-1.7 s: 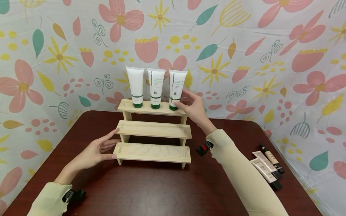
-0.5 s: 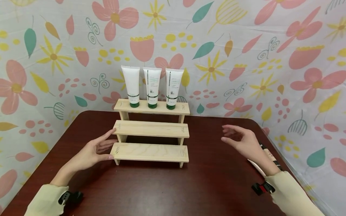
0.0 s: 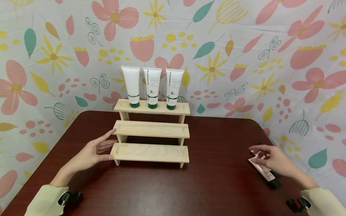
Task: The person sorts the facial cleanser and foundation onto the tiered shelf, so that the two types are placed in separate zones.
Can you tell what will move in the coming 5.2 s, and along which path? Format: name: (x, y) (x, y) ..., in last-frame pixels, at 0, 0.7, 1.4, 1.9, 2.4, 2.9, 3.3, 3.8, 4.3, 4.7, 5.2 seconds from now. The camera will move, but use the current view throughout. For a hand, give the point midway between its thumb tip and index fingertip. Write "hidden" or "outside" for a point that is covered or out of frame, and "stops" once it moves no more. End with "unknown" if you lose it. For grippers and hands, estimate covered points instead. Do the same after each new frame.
beige BB cream tube with black cap: (265, 172) (263, 171) (256, 171) (246, 173) (241, 174) (233, 173) (229, 173) (222, 165) (203, 153) (186, 145) (167, 134)
right hand: (256, 154) (271, 169) (261, 169) (252, 170) (249, 173) (241, 174) (238, 174) (229, 165) (211, 155) (194, 146) (174, 135)

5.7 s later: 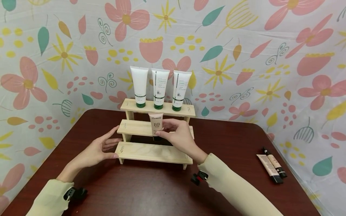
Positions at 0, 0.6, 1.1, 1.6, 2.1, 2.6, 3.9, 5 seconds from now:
beige BB cream tube with black cap: (157, 127) (147, 118) (138, 116) stops
right hand: (163, 128) (152, 119) (144, 116) (142, 117) (142, 118) (143, 119) (166, 131) (193, 145)

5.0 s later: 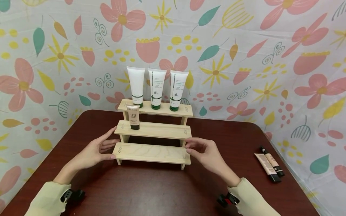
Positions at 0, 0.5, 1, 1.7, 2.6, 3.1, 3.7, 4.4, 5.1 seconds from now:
pinkish beige foundation tube with black cap: (268, 167) (268, 167) (267, 166) (266, 164) (267, 166) (266, 168) (254, 169) (245, 167) (236, 168)
right hand: (191, 145) (217, 153) (245, 160) (271, 166) (272, 165) (272, 166) (257, 166) (250, 165) (241, 166)

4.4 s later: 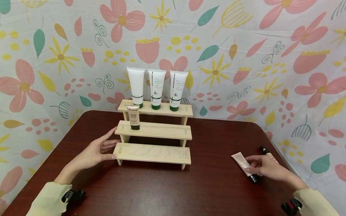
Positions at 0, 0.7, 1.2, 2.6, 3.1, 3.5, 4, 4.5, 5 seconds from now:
pinkish beige foundation tube with black cap: (245, 167) (236, 168) (231, 164) (181, 135) (166, 123) (157, 119) (153, 117) stops
right hand: (251, 164) (241, 166) (236, 163) (188, 137) (172, 124) (163, 120) (159, 119) stops

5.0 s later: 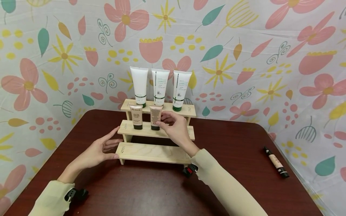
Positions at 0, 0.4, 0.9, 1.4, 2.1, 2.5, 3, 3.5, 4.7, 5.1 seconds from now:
slim black and beige foundation tube: (276, 162) (276, 162) (276, 162) (276, 162) (276, 162) (276, 162) (277, 162) (276, 162) (248, 159) (244, 159)
right hand: (164, 118) (174, 117) (201, 120) (223, 130) (255, 148) (276, 155) (283, 161) (282, 161) (255, 159) (249, 161)

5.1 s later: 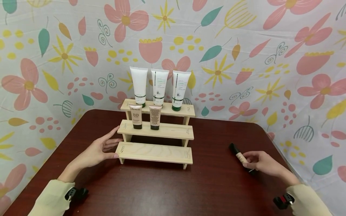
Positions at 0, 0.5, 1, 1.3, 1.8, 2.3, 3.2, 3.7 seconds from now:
slim black and beige foundation tube: (242, 158) (231, 160) (221, 158) (217, 155) (208, 143) (192, 125) (175, 118) (175, 117)
right hand: (248, 161) (236, 162) (226, 159) (222, 156) (212, 146) (195, 129) (179, 120) (178, 120)

